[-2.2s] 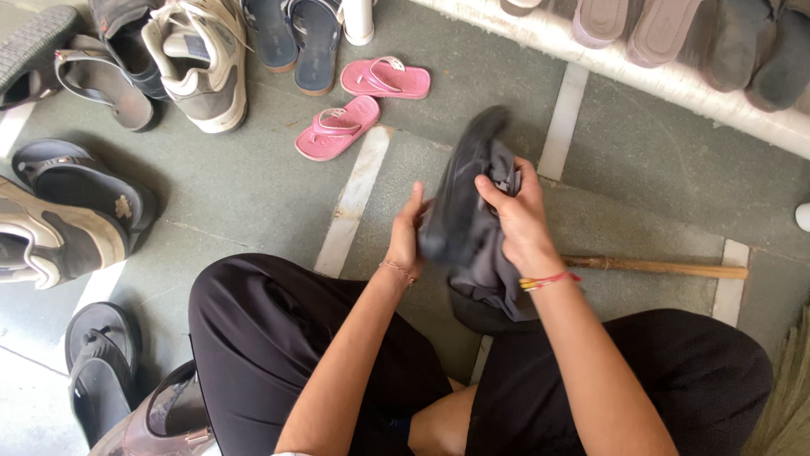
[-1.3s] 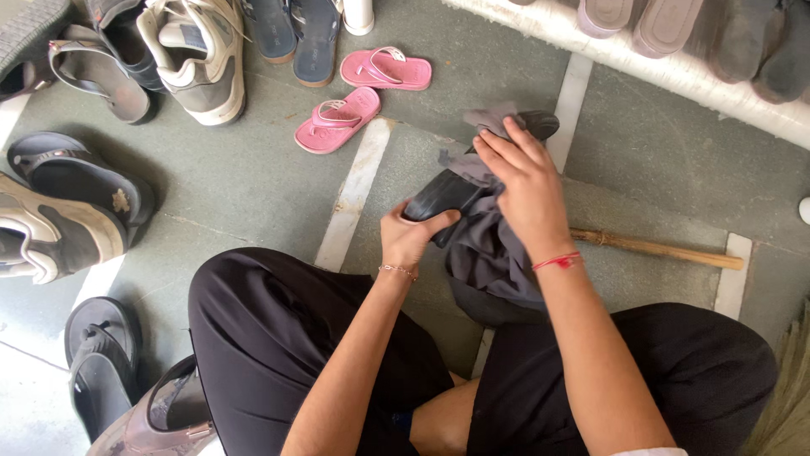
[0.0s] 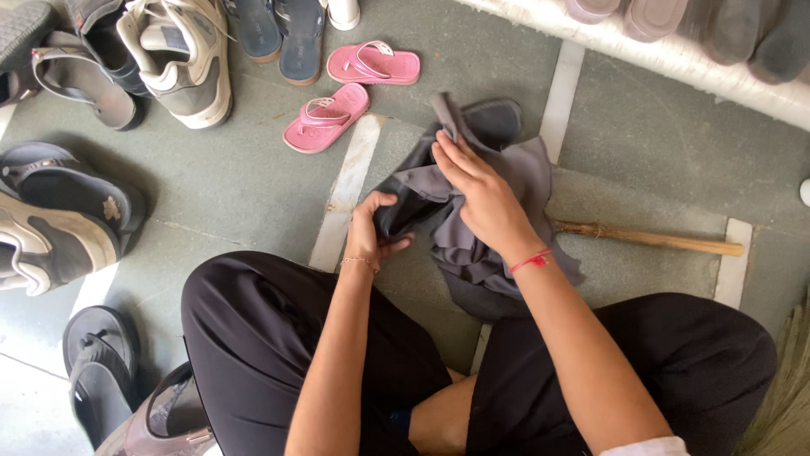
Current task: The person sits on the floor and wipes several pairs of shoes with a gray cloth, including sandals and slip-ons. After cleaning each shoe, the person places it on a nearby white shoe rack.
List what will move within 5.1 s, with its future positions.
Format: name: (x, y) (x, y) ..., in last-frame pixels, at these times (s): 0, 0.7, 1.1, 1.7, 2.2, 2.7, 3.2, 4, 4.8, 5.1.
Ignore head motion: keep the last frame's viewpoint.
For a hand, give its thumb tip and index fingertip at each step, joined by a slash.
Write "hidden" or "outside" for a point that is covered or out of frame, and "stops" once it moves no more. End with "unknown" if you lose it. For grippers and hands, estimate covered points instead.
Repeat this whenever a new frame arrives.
black leather loafer: (433, 162) (440, 148) (443, 154) (464, 172) (450, 175) (441, 179) (466, 155) (453, 169) (460, 151) (464, 160)
gray cloth: (494, 222) (504, 220) (488, 214) (512, 220) (468, 226) (467, 229) (507, 224) (485, 242) (469, 231) (503, 214)
left hand: (385, 192)/(395, 205) (395, 199)/(387, 176) (402, 194)/(392, 187) (398, 204)/(401, 190) (399, 202)/(398, 198) (396, 197)/(397, 190) (393, 195)/(393, 194) (440, 189)/(428, 184) (437, 187)/(426, 195) (435, 188)/(425, 199)
right hand: (482, 193)/(442, 150) (464, 208)/(440, 175) (503, 160)/(504, 123) (533, 147)/(537, 115) (476, 177)/(476, 149) (487, 177)/(460, 137) (450, 201)/(442, 171) (479, 172)/(496, 148) (456, 188)/(445, 165) (446, 213)/(431, 170)

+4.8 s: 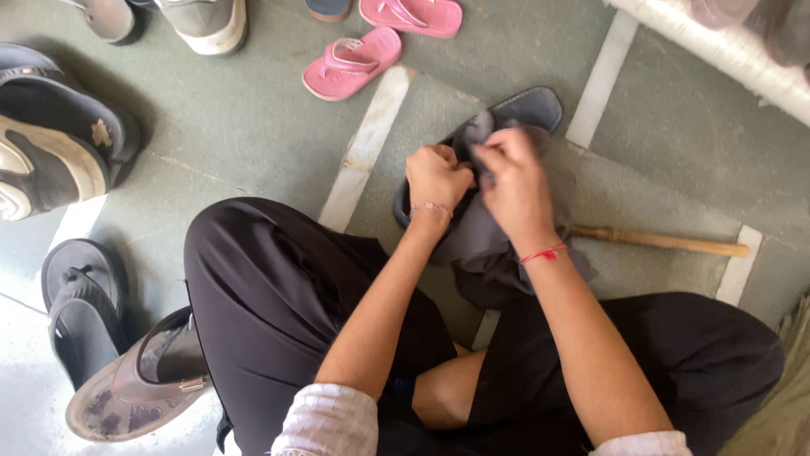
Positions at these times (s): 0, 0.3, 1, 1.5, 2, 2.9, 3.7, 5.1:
black leather loafer: (494, 133) (498, 146) (522, 150) (522, 162) (513, 151) (483, 125) (630, 205) (630, 205)
gray cloth: (494, 222) (532, 208) (531, 219) (536, 221) (535, 221) stops
black leather loafer: outside outside outside outside outside outside outside (257, 4)
left hand: (462, 170)/(450, 177) (460, 170)/(448, 181) (461, 175)/(443, 189) (461, 175)/(438, 193) (455, 170)/(433, 190) (418, 148)/(399, 153) outside (291, 160)/(309, 135)
right hand: (488, 175)/(480, 148) (473, 200)/(465, 151) (452, 230)/(492, 145) (459, 216)/(492, 148) (467, 197)/(475, 152) (517, 159)/(540, 138) (109, 25)/outside (361, 171)/(323, 137)

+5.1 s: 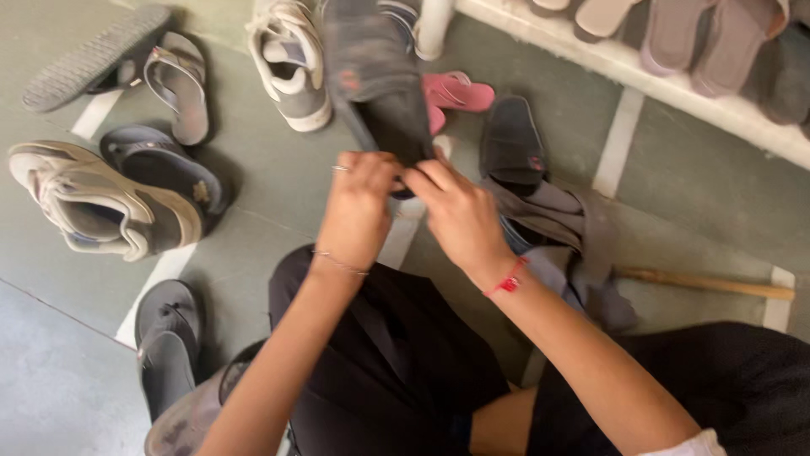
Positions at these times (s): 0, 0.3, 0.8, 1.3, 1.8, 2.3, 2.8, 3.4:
gray cloth: (563, 241) (563, 241) (563, 241) (569, 273) (549, 290) (540, 308) (550, 283) (519, 293)
black leather loafer: (376, 91) (453, 170) (478, 197) (518, 203) (517, 193) (514, 191) (515, 185) (509, 194)
left hand: (382, 192)/(398, 173) (446, 262)/(466, 246) (472, 288)/(497, 274) (485, 290)/(501, 280) (507, 286)/(501, 282) (509, 281)/(501, 276) (508, 277)/(499, 272) (501, 285)/(496, 281)
right hand: (432, 199)/(408, 174) (495, 266)/(480, 251) (509, 293)/(505, 288) (571, 268)/(595, 216) (567, 269)/(592, 253) (562, 307)/(593, 292) (560, 264)/(589, 270) (562, 290)/(560, 268)

